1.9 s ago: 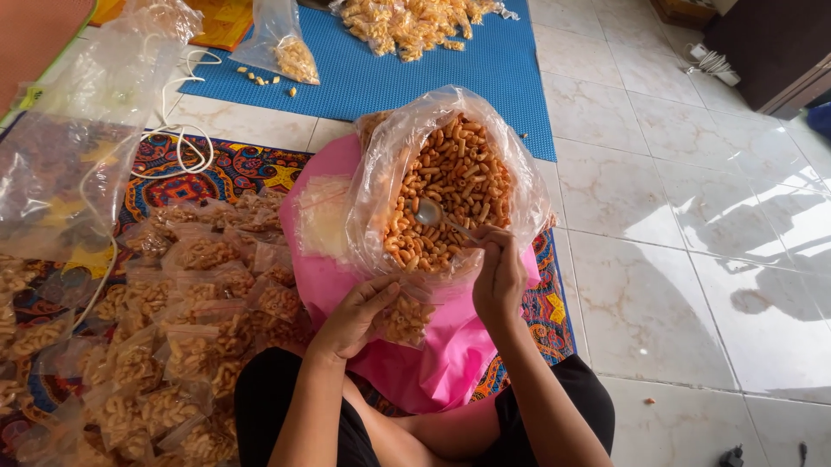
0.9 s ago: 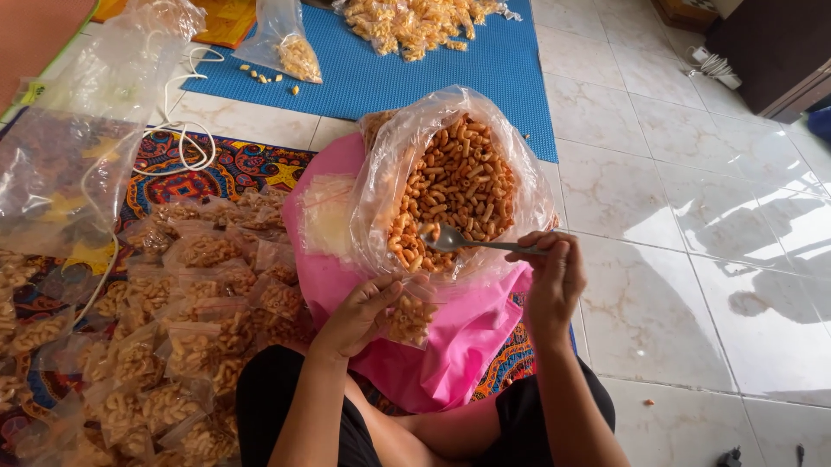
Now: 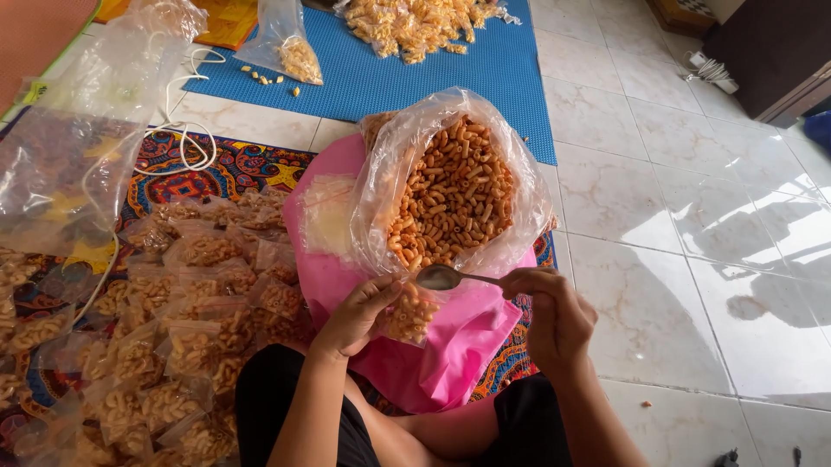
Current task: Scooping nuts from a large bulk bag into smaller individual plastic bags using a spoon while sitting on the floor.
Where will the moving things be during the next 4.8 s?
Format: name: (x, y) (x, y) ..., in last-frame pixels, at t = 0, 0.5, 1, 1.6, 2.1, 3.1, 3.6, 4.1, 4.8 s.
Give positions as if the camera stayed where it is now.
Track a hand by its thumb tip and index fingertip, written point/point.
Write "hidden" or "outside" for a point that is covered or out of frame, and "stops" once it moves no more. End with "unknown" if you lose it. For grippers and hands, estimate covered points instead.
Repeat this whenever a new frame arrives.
metal spoon: (465, 276) (471, 283) (500, 324) (531, 368) hidden hidden hidden (515, 438) (520, 439)
small clear zip bag of nuts: (410, 313) (408, 314) (454, 340) (462, 361) (471, 358) (416, 403) (171, 364) hidden hidden
left hand: (398, 285)/(412, 287) (395, 286)/(403, 302) (451, 327)/(464, 306) (456, 331)/(472, 331) (480, 348)/(483, 339) (400, 383)/(417, 388) (136, 368)/(145, 349) (305, 220)/(284, 203) (303, 207)/(306, 188)
right hand: (549, 292)/(509, 287) (568, 307)/(538, 298) (484, 336)/(481, 318) (487, 353)/(487, 347) (495, 350)/(495, 340) (450, 401)/(451, 396) (503, 386)/(501, 370) (515, 386)/(500, 380) (515, 381)/(503, 377)

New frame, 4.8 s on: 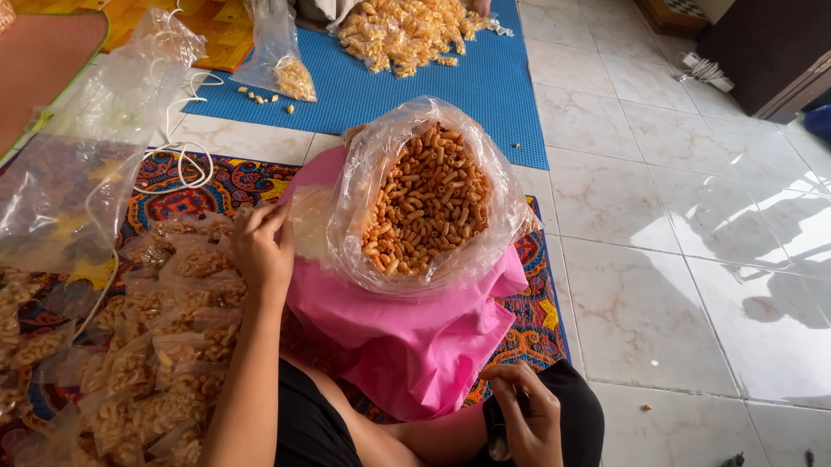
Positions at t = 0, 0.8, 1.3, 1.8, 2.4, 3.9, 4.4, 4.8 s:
small clear zip bag: hidden (277, 206) (401, 389) (414, 338) (414, 353) (415, 413) (421, 422) (401, 404)
left hand: (286, 219)/(288, 201) (266, 212)/(263, 203) (398, 362)/(400, 350) (416, 392)/(412, 377) (403, 394)/(412, 388) (412, 392)/(426, 392) (418, 411)/(437, 401) (397, 391)/(418, 381)
right hand: (495, 384)/(482, 380) (488, 383)/(473, 381) (425, 378)/(429, 375) (424, 379)/(423, 372) (413, 400)/(409, 384) (433, 420)/(423, 410) (429, 434)/(429, 415) (482, 355)/(459, 344)

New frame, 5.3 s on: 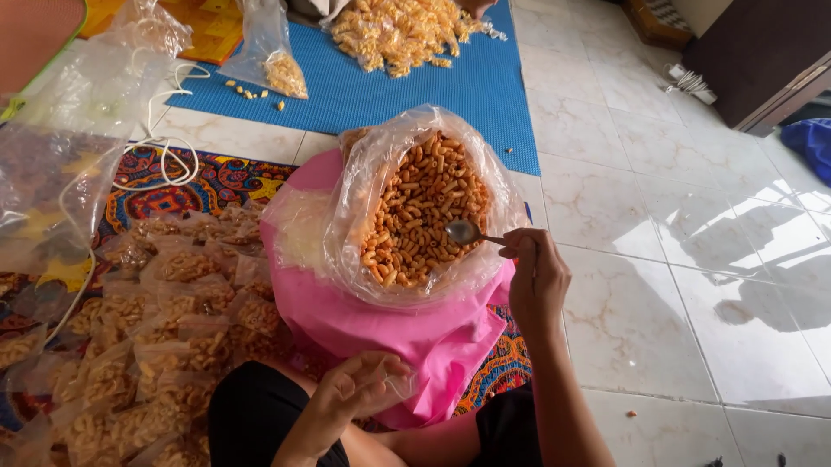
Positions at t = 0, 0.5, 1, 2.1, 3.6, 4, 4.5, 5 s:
metal spoon: (480, 236) (440, 224) (484, 213) (424, 244) (432, 264) (435, 245) (466, 234) (449, 241)
small clear zip bag: (386, 387) (377, 338) (396, 254) (362, 255) (341, 255) (355, 260) (385, 275) (402, 285)
left hand: (381, 387)/(401, 365) (375, 336)/(394, 310) (393, 226)/(406, 221) (349, 233)/(364, 211) (325, 228)/(346, 212) (341, 234)/(361, 220) (372, 247)/(390, 236) (392, 254)/(413, 253)
right hand: (526, 241)/(509, 241) (484, 241)/(472, 242) (569, 212)/(546, 214) (451, 269)/(441, 275) (516, 247)/(496, 255) (504, 239)/(483, 245) (545, 238)/(520, 239) (536, 216)/(497, 219)

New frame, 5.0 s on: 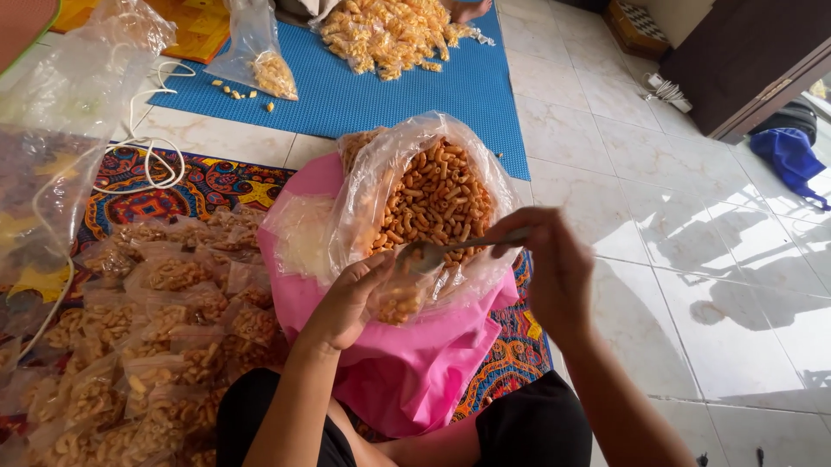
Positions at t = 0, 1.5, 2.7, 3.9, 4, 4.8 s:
metal spoon: (454, 246) (460, 224) (484, 247) (462, 239) (460, 239) (471, 248)
small clear zip bag: (401, 291) (390, 278) (400, 283) (394, 286) (395, 286) (368, 274)
left hand: (391, 259)/(411, 257) (375, 253)/(393, 246) (391, 260)/(410, 249) (383, 261)/(397, 258) (382, 261)/(396, 258) (357, 240)/(377, 248)
right hand: (543, 221)/(502, 225) (541, 234)/(517, 236) (521, 230)/(505, 239) (564, 220)/(537, 225) (556, 221)/(527, 227) (571, 223)/(549, 236)

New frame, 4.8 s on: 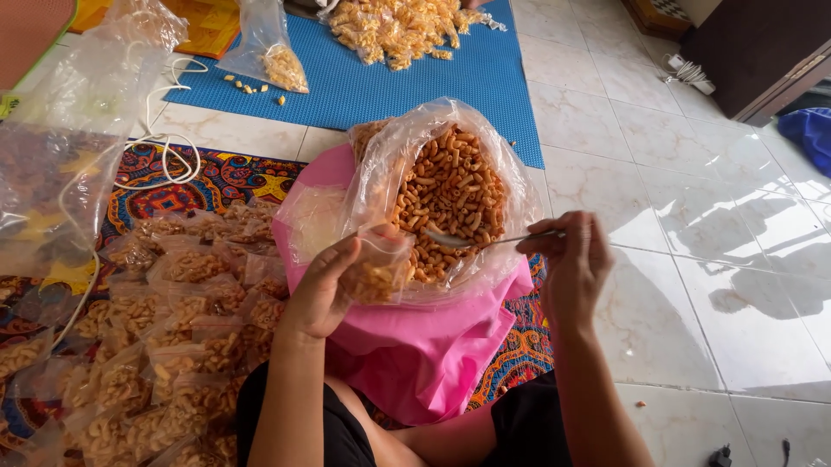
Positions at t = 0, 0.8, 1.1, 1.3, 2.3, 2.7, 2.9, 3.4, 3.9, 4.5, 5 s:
metal spoon: (480, 241) (456, 239) (464, 244) (470, 244) (442, 255) (496, 228) (473, 244) (465, 225) (458, 212) stops
small clear zip bag: (378, 267) (371, 268) (383, 270) (388, 271) (407, 282) (392, 271) (382, 267) (383, 268) stops
left hand: (366, 233)/(386, 241) (358, 229)/(375, 246) (371, 232)/(391, 241) (377, 236)/(396, 242) (400, 248)/(419, 246) (378, 237)/(400, 239) (362, 228)/(391, 236) (365, 235)/(392, 237) (369, 234)/(398, 232) (381, 237)/(403, 238) (371, 244)/(391, 246)
right hand: (583, 215)/(560, 228) (524, 225)/(506, 230) (542, 232)/(520, 234) (560, 230)/(535, 230) (530, 246)/(490, 241) (609, 220)/(578, 220) (551, 230)/(531, 237) (545, 211)/(523, 216) (526, 208)/(508, 212) (519, 208)/(504, 214) (528, 213)/(508, 215)

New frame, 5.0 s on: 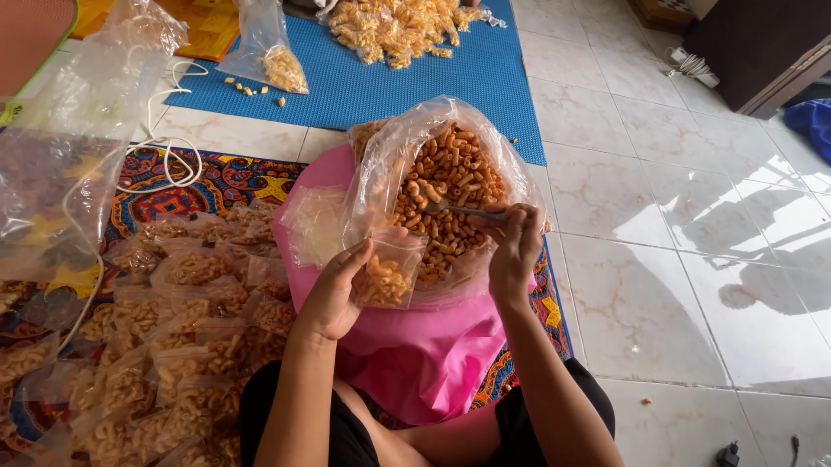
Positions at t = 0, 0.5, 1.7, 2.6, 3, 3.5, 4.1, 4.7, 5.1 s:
metal spoon: (458, 210) (483, 219) (450, 238) (448, 231) (458, 236) (458, 234) (461, 240) (450, 232) (434, 216)
small clear zip bag: (388, 271) (405, 278) (410, 279) (369, 265) (387, 271) (400, 280) (398, 278) (369, 268) (374, 272)
left hand: (370, 244)/(391, 246) (390, 247)/(404, 260) (393, 251)/(416, 257) (347, 239)/(369, 239) (363, 254)/(382, 251) (378, 259)/(393, 265) (391, 246)/(406, 254) (350, 236)/(375, 234) (361, 239)/(385, 239)
right hand: (527, 211)/(507, 213) (572, 188)/(547, 192) (514, 188)/(488, 190) (496, 241)/(475, 243) (534, 247)/(511, 248) (552, 231)/(522, 231) (576, 232)/(537, 229) (516, 229)/(494, 232) (487, 217)/(470, 225)

